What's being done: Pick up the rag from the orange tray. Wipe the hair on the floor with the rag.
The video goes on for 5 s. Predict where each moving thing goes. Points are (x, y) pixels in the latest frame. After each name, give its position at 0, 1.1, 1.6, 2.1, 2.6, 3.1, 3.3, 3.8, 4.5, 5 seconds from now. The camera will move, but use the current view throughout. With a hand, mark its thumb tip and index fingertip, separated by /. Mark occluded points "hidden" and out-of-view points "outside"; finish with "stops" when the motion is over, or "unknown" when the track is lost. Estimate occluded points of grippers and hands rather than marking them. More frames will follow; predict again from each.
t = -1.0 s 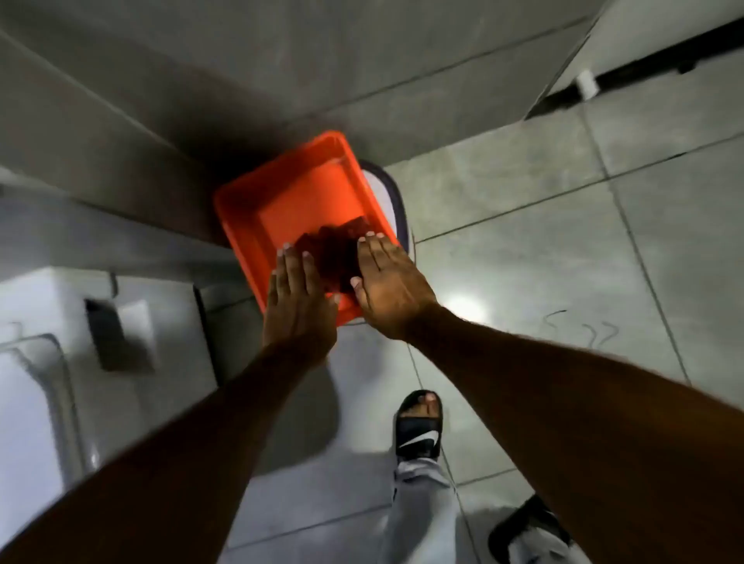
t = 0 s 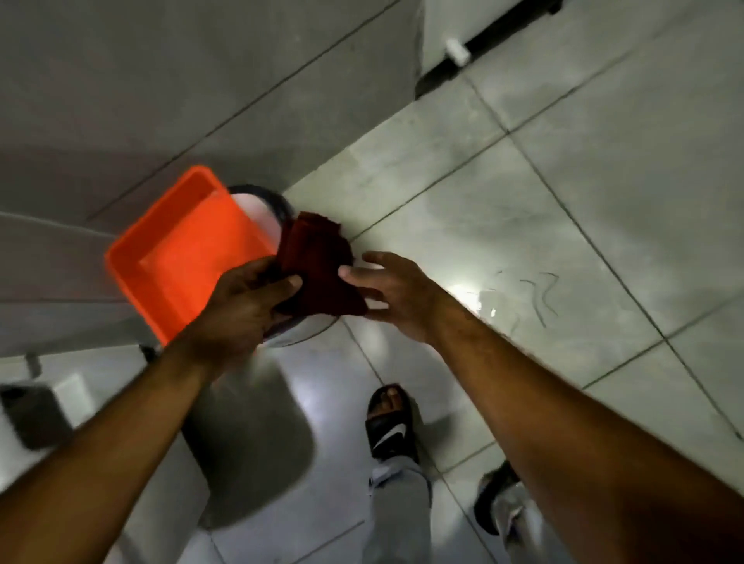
dark red rag: (316, 267) (564, 353) (594, 309) (563, 283) (527, 295) (475, 325) (494, 257) (539, 254) (599, 369) (556, 268)
left hand: (298, 284)/(308, 264) (438, 351)/(428, 300) (424, 344)/(403, 282) (427, 342)/(408, 278) stops
right hand: (339, 273)/(342, 264) (545, 361)/(567, 337) (557, 304)/(584, 288) (535, 292)/(550, 262) (503, 315)/(504, 284) (474, 349)/(458, 334) (469, 274)/(473, 247) (514, 270)/(520, 244) (567, 354)/(593, 349) (526, 279)/(541, 256)

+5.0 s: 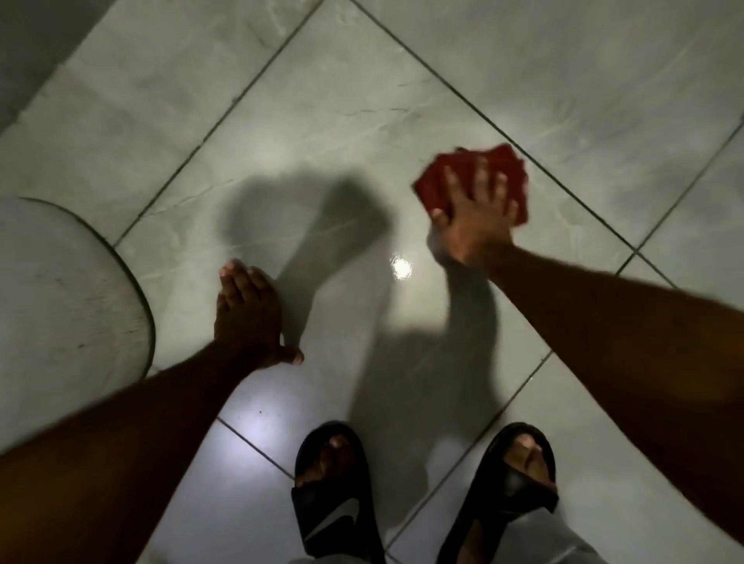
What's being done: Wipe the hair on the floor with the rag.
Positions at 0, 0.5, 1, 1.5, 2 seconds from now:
dark red rag: (473, 187) (429, 222) (439, 321) (419, 346) (448, 306)
right hand: (435, 217)/(448, 176) (416, 262)/(399, 228) (389, 336)/(408, 300) (441, 380)/(407, 364) (457, 343)/(431, 329)

